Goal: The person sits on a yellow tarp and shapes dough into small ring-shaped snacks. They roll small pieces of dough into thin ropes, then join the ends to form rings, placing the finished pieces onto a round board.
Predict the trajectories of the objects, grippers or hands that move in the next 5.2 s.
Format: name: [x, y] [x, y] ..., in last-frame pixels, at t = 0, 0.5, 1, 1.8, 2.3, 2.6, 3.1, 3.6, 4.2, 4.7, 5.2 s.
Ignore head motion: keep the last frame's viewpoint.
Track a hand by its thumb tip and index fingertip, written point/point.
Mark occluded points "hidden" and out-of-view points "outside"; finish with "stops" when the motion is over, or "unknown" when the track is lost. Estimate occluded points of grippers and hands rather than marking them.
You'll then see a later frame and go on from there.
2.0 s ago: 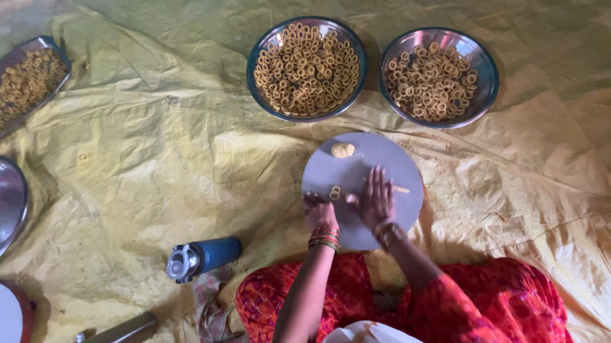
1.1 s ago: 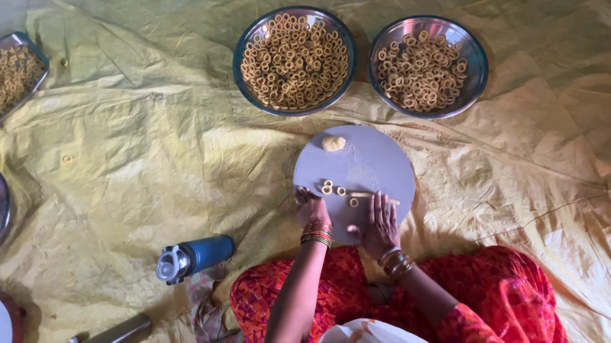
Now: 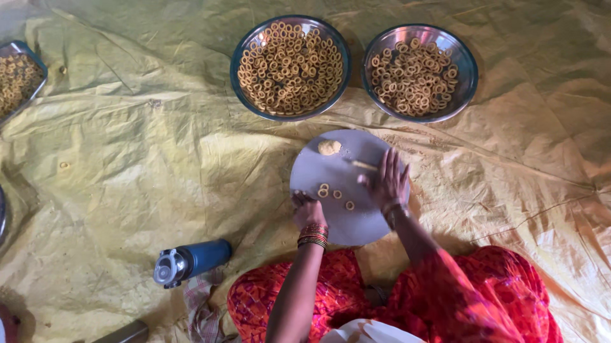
thin dough rope: [374, 169] [377, 179] [374, 191] [374, 186] [377, 181] [382, 171] [376, 181] [376, 183] [374, 173] stops
pair of overlapping dough rings: [324, 191] [324, 191] [324, 191] [324, 191] [324, 191] [324, 191] [324, 191] [324, 191] [324, 191] [313, 163] [312, 160]
left hand: [311, 203]/[303, 190] [312, 201]/[302, 189] [312, 201]/[302, 189] [314, 204]/[305, 193] [314, 205]/[303, 191] [315, 205]/[303, 190] [313, 202]/[303, 191] [316, 210]/[309, 190] [320, 183]/[320, 184] [304, 157]/[304, 155] [337, 194]/[335, 191]
right hand: [359, 176]/[388, 149] [340, 189]/[359, 157] [334, 218]/[354, 185] [336, 204]/[357, 173] [341, 194]/[356, 168] [352, 160]/[364, 139] [338, 197]/[359, 167] [340, 205]/[358, 174] [340, 182]/[353, 155] stops

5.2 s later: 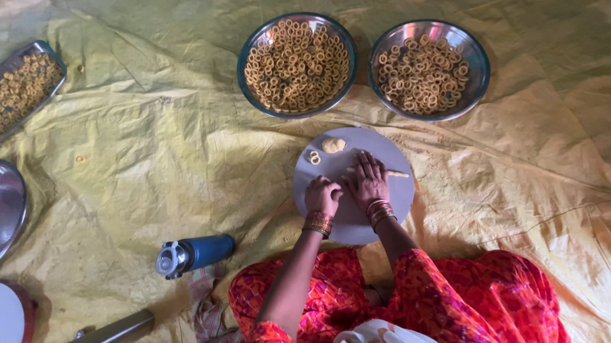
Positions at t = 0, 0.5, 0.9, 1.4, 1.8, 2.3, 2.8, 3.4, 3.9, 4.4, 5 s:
small dough ring: [336, 194] [335, 194] [326, 180] [305, 166] stops
left hand: [340, 193]/[338, 190] [339, 194]/[334, 190] [325, 178]/[323, 177] [306, 181]/[294, 166] [320, 219]/[308, 191] [321, 221]/[311, 194] [329, 229]/[313, 192] [331, 220]/[313, 192] [324, 214]/[313, 189] [328, 223]/[315, 192] [322, 212]/[316, 192]
right hand: [345, 178]/[357, 157] [345, 180]/[357, 156] [345, 179]/[357, 156] [341, 179]/[362, 150] [335, 202]/[359, 168] [332, 177]/[354, 145] [329, 184]/[345, 153] [325, 188]/[340, 158] [329, 185]/[338, 158] [328, 188]/[332, 166] [327, 191]/[331, 168]

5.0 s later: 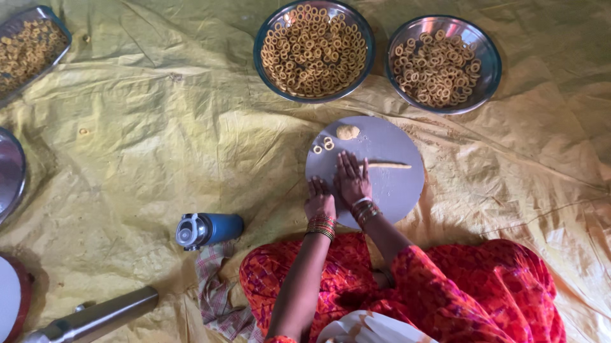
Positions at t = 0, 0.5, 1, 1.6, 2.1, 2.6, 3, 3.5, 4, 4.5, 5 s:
thin dough rope: [376, 165] [375, 174] [373, 190] [371, 194] [376, 190] [378, 176] [382, 171] [381, 190] [381, 191] [382, 169] [382, 186]
right hand: [334, 176]/[339, 154] [345, 186]/[359, 158] [344, 212]/[359, 184] [350, 221]/[365, 188] [349, 216]/[370, 183] [366, 185]/[389, 154] [371, 177]/[394, 149] [370, 221]/[392, 187] [373, 220]/[396, 187] [377, 172]/[403, 146] [356, 203]/[377, 171]

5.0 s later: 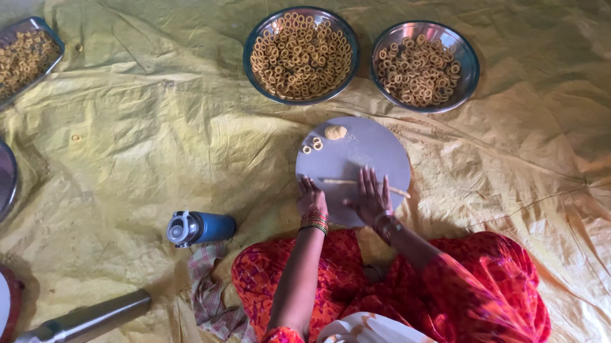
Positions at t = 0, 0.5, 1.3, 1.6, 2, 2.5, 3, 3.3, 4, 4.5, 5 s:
thin dough rope: [368, 184] [365, 192] [371, 164] [367, 180] [375, 186] [374, 202] [376, 206] [383, 191] [383, 189] [389, 176] [382, 201]
small dough ring: [306, 150] [306, 150] [306, 150] [306, 150] [306, 150] [306, 150] [306, 150] [306, 150] [306, 150] [320, 144] [322, 148]
left hand: [314, 190]/[308, 174] [314, 191]/[309, 176] [330, 212]/[316, 179] [320, 204]/[315, 189] [310, 193]/[307, 189] [317, 182]/[316, 177] [315, 176]/[312, 170] [314, 178]/[311, 171] [324, 175]/[324, 169] [327, 163]/[328, 151] [337, 167]/[334, 152]
right hand: [343, 201]/[362, 170] [342, 219]/[360, 187] [335, 174]/[353, 146] [335, 210]/[349, 177] [320, 196]/[334, 163] [327, 214]/[332, 180] [321, 229]/[332, 192] [320, 193]/[339, 162] [324, 210]/[343, 177] [334, 188]/[352, 156] [348, 226]/[362, 191]

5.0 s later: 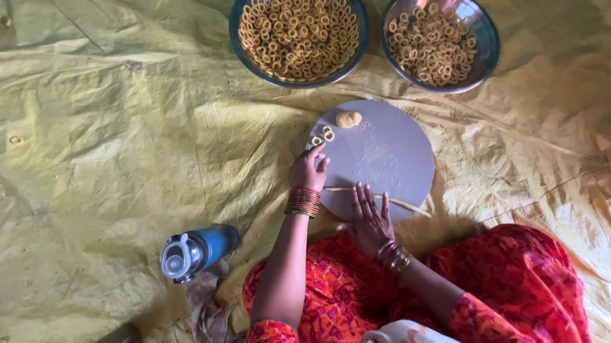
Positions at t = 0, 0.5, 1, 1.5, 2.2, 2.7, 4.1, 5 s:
thin dough rope: [378, 195] [377, 195] [388, 184] [390, 175] [398, 180] [399, 189] [400, 189] [392, 190]
small dough ring: hidden hidden hidden hidden hidden hidden [346, 164] [327, 168]
left hand: [327, 160]/[323, 143] [326, 158]/[323, 145] [332, 163]/[329, 155] [335, 175]/[335, 158] [353, 173]/[354, 167] [359, 171]/[358, 159] [352, 170]/[348, 155] [323, 161]/[320, 157]
right hand: [343, 224]/[357, 186] [341, 222]/[357, 184] [348, 202]/[371, 167] [353, 181]/[374, 148] [363, 182]/[365, 169] [361, 185]/[362, 175] [366, 182]/[364, 171] [413, 205]/[423, 191]

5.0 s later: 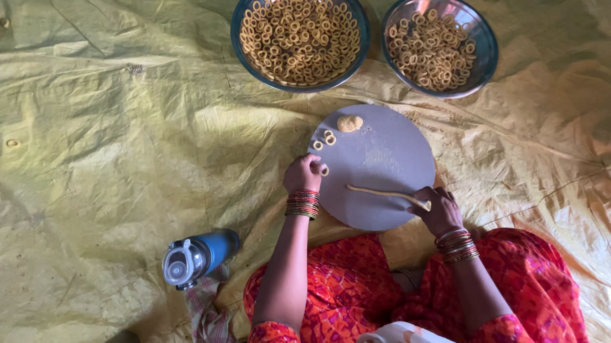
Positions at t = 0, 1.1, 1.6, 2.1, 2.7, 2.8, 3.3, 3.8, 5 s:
thin dough rope: [389, 193] [390, 179] [389, 178] [384, 195] [385, 203] [386, 192] [389, 188] [393, 189] [387, 187]
left hand: [320, 164]/[317, 160] [319, 156]/[316, 154] [326, 161]/[324, 158] [330, 162]/[328, 159] [340, 174]/[335, 170] [342, 178]/[338, 169] [346, 183]/[347, 184] [356, 179]/[360, 177] [364, 192]/[366, 184]
right hand: [409, 208]/[419, 194] [337, 206]/[356, 171] [335, 200]/[356, 165] [341, 207]/[363, 171] [341, 214]/[362, 176] [342, 198]/[360, 160] [374, 195]/[379, 175] [373, 194]/[374, 185] [371, 193]/[371, 186]

